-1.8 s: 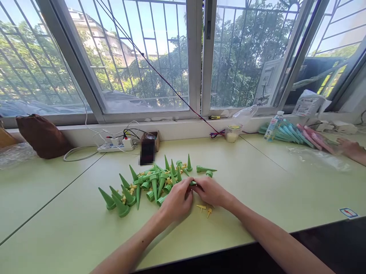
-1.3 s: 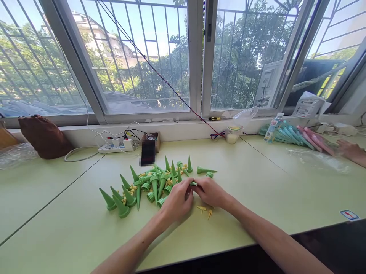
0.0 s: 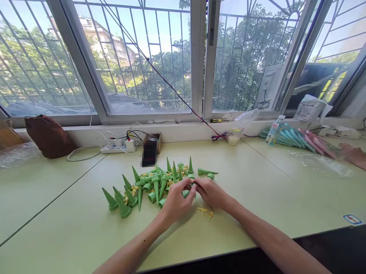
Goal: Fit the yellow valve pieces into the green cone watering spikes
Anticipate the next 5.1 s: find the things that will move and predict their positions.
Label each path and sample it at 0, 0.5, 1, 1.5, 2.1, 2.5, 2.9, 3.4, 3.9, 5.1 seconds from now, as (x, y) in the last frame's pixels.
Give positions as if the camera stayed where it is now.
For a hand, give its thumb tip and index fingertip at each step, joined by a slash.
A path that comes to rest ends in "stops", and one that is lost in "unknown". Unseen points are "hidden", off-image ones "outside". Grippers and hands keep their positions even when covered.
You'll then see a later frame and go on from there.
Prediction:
left hand: (196, 186)/(197, 187) (193, 189)/(197, 182) (192, 190)/(196, 181) (193, 191)/(197, 181) (193, 191)/(197, 182) (194, 191)/(198, 182) (194, 191)/(197, 185) (196, 194)/(199, 188) stops
right hand: (196, 186)/(193, 191) (195, 187)/(194, 191) (196, 187)/(194, 193) (196, 186)/(196, 193) (197, 186)/(197, 193) (197, 186)/(196, 192) (198, 188)/(198, 193) stops

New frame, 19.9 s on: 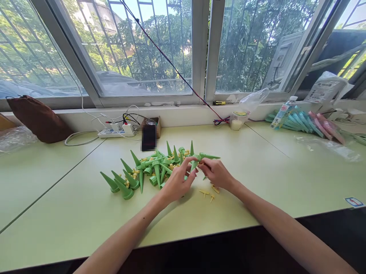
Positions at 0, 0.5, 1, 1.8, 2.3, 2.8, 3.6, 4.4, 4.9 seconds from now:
left hand: (196, 171)/(199, 161) (197, 173)/(195, 156) (196, 171)/(190, 151) (195, 172)/(190, 153) (197, 174)/(192, 154) (196, 172)/(191, 152) (196, 176)/(192, 153) stops
right hand: (200, 165)/(204, 173) (200, 160)/(205, 171) (199, 162)/(203, 170) (198, 164)/(201, 172) (200, 163)/(206, 175) (200, 161)/(202, 173) (199, 163)/(204, 176) (198, 163)/(200, 175) (194, 169)/(205, 178)

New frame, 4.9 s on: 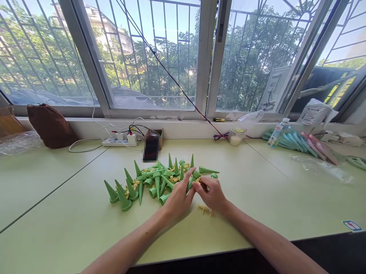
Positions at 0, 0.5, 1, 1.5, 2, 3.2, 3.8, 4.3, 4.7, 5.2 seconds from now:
green cone watering spike: (192, 180) (192, 180) (190, 179) (198, 173) (192, 176) (195, 174) (196, 174) (197, 174) (197, 175) (188, 175)
left hand: (194, 185)/(196, 168) (194, 186)/(195, 168) (193, 184)/(192, 165) (199, 186)/(198, 168) (193, 178)/(196, 177) (195, 180)/(193, 190) (197, 181)/(193, 193) (196, 181)/(194, 192) (197, 180)/(194, 191) (189, 174)/(188, 167)
right hand: (195, 183)/(205, 192) (193, 184)/(200, 191) (197, 178)/(201, 187) (203, 170)/(207, 182) (197, 175)/(202, 188) (192, 188)/(201, 194) (194, 189)/(202, 195) (194, 188)/(201, 195) (192, 188)/(202, 196) (214, 164)/(215, 171)

